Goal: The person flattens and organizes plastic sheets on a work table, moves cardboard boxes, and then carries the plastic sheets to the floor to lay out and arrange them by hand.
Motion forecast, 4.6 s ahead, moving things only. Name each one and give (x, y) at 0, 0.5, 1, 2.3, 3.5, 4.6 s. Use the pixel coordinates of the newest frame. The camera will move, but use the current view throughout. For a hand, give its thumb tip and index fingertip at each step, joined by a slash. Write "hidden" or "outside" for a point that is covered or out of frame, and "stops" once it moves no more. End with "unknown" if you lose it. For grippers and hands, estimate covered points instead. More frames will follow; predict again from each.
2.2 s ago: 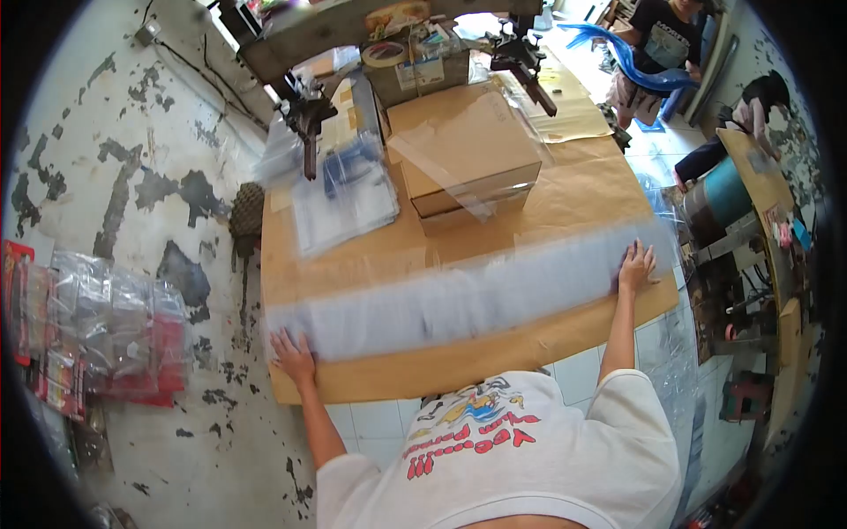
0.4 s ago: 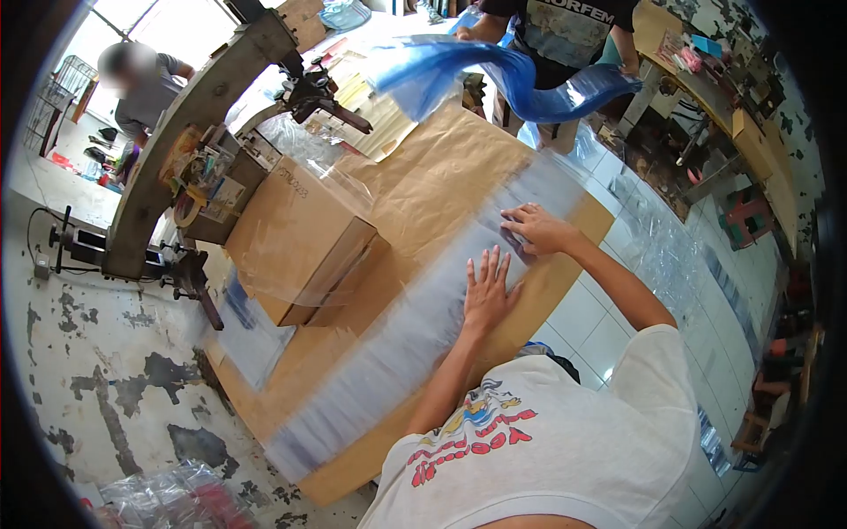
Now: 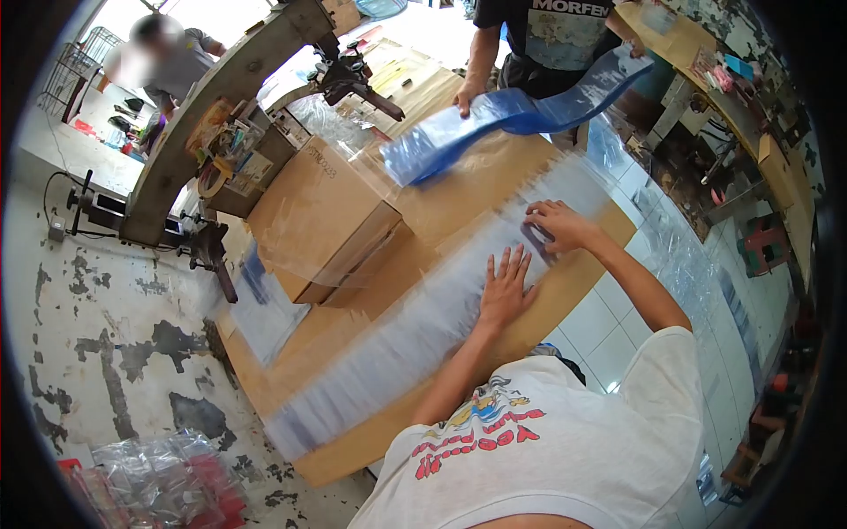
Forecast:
long clear plastic sheet: hidden (445, 292) (443, 294) (444, 288) (449, 287) (490, 266)
right hand: (548, 242)/(532, 224) (545, 225)/(536, 219) (589, 179)/(589, 180) (599, 161)/(605, 159) (605, 189)/(600, 181) (590, 191)/(603, 182)

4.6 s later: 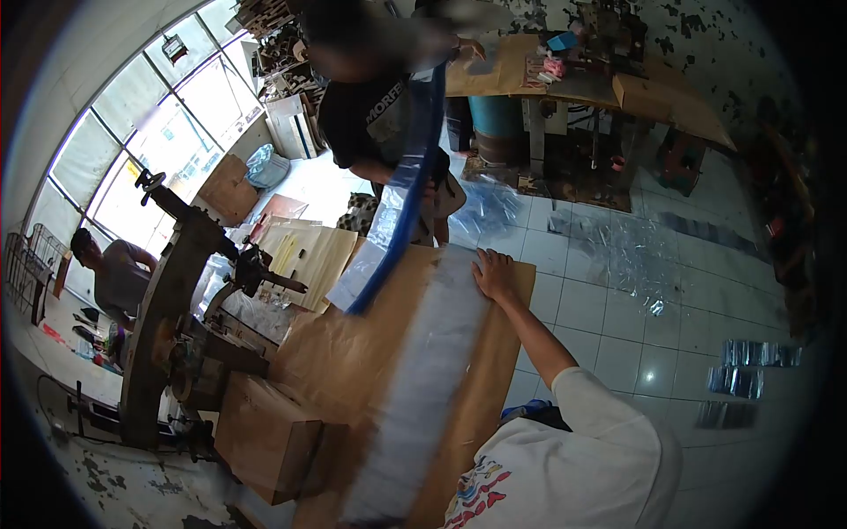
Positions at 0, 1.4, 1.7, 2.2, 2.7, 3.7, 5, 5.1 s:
flat cardboard box with barcode: (319, 460) (319, 460) (319, 460) (319, 460) (319, 460) (319, 460) (290, 435) (289, 436)
long clear plastic sheet: (426, 374) (382, 473) (379, 475) (414, 414) hidden hidden hidden hidden
left hand: (329, 489)/(326, 486) outside outside outside outside (292, 495)/(287, 499) (284, 485)/(294, 479) (283, 487)/(293, 480)

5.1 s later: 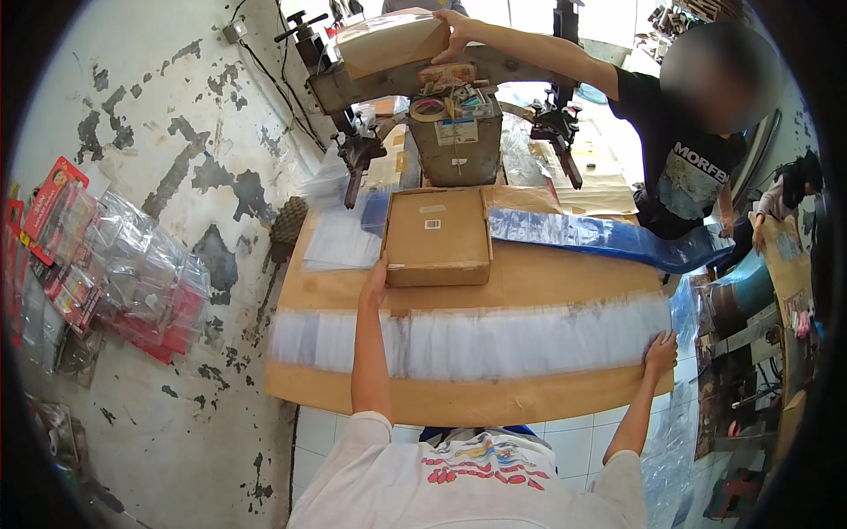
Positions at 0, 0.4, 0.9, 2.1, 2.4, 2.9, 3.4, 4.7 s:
flat cardboard box with barcode: (437, 234) (440, 237) (467, 230) (492, 186) (491, 182) outside (386, 12) (356, 58)
left hand: (385, 252)/(393, 257) (387, 259)/(391, 258) (404, 261)/(416, 263) (401, 191)/(415, 193) (394, 187)/(411, 191) outside outside/(328, 16) (525, 367)/(521, 330)

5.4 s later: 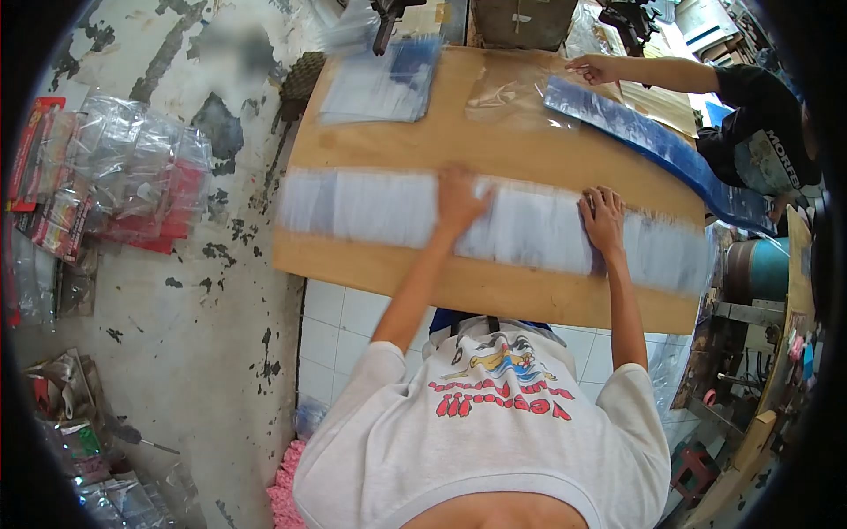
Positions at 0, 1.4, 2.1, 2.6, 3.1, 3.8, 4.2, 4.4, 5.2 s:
long stack of clear plastic sheets: (503, 222) (269, 252) (506, 268) stops
long clear plastic sheet: hidden (448, 228) (344, 229) (286, 215) (278, 200) (476, 244) (527, 249) (529, 233) (516, 224)
left hand: (490, 186)/(475, 170) (328, 223)/(314, 203) (319, 222)/(315, 205) (330, 218)/(323, 203) (322, 218)/(303, 198) (318, 216)/(309, 199) stops
right hand: (585, 202)/(590, 192) (575, 210)/(583, 208) (294, 277)/(301, 269) (261, 245)/(258, 221) (283, 215)/(289, 186) (666, 250)/(704, 251) (698, 288)/(719, 307) (654, 269)/(670, 262) (619, 244)/(629, 240)

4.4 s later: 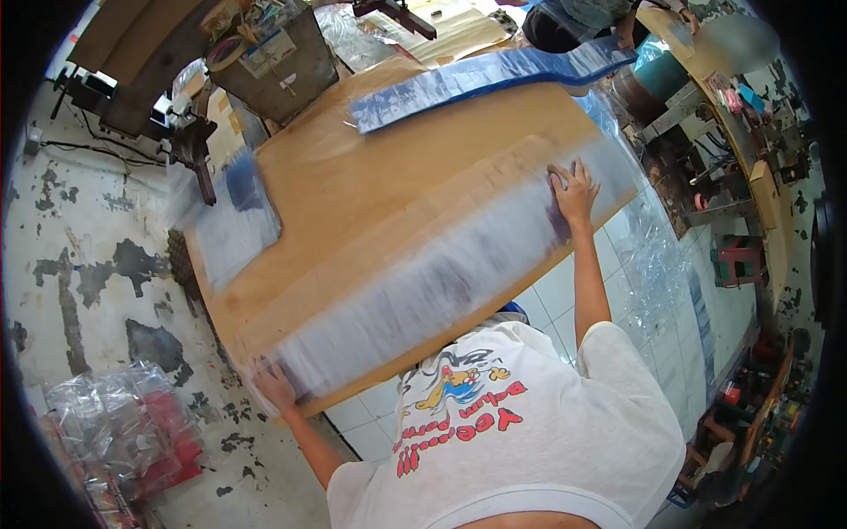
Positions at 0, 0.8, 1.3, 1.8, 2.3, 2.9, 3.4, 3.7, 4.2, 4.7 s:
long clear plastic sheet: (434, 245) (417, 249) (460, 254) (456, 260) (424, 275) (409, 284) (407, 317) (397, 319) (429, 297) (362, 334)
left hand: (273, 363)/(258, 357) (271, 363)/(259, 358) (272, 360)/(253, 356) (259, 360)/(238, 359) (299, 402)/(279, 384) (238, 353)/(231, 346) (211, 414)/(205, 405) (205, 412)/(206, 414) (199, 385)/(201, 382) (141, 390)/(146, 383)
right hand: (558, 178)/(566, 160) (511, 189)/(516, 177) (650, 157)/(656, 156) (623, 177)/(627, 174) (625, 174)/(629, 175) (625, 173)/(631, 175) (624, 178)/(627, 177) (617, 184)/(620, 181) (622, 180)/(623, 178) (625, 175)/(626, 170)

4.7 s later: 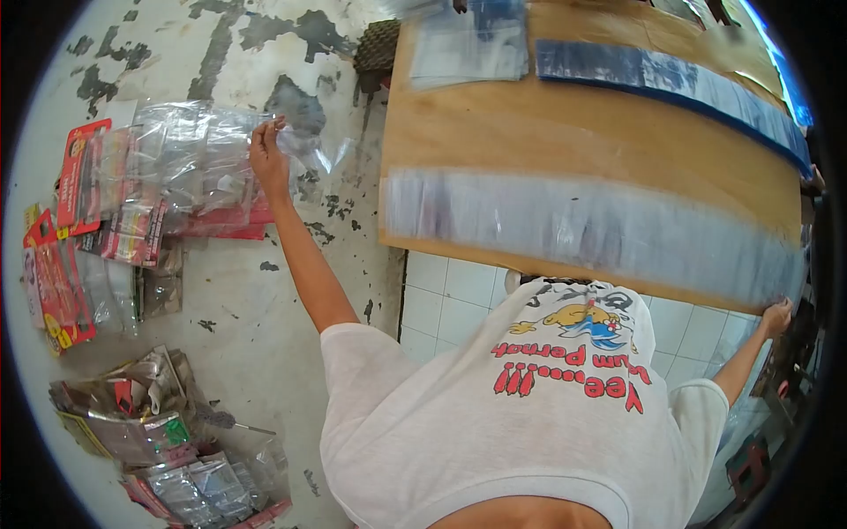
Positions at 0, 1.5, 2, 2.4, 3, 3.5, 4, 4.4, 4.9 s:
long clear plastic sheet: (556, 218) (595, 224) (617, 232) (519, 213) (528, 214) (503, 211) hidden hidden hidden
left hand: (271, 126)/(281, 123) (403, 184)/(401, 171) (282, 181)/(276, 178) (273, 209)/(270, 206) (454, 198)/(445, 174) (430, 207)/(426, 193) (412, 202)/(391, 193) (411, 200)/(392, 188) (394, 199)/(378, 189)
right hand: (786, 300)/(789, 296) (787, 300)/(790, 298) (798, 299)/(799, 301) (737, 250)/(739, 238) (678, 212)/(681, 201) (625, 188)/(629, 178) (438, 189)/(430, 177) (441, 193)/(434, 174) (610, 206)/(627, 187)

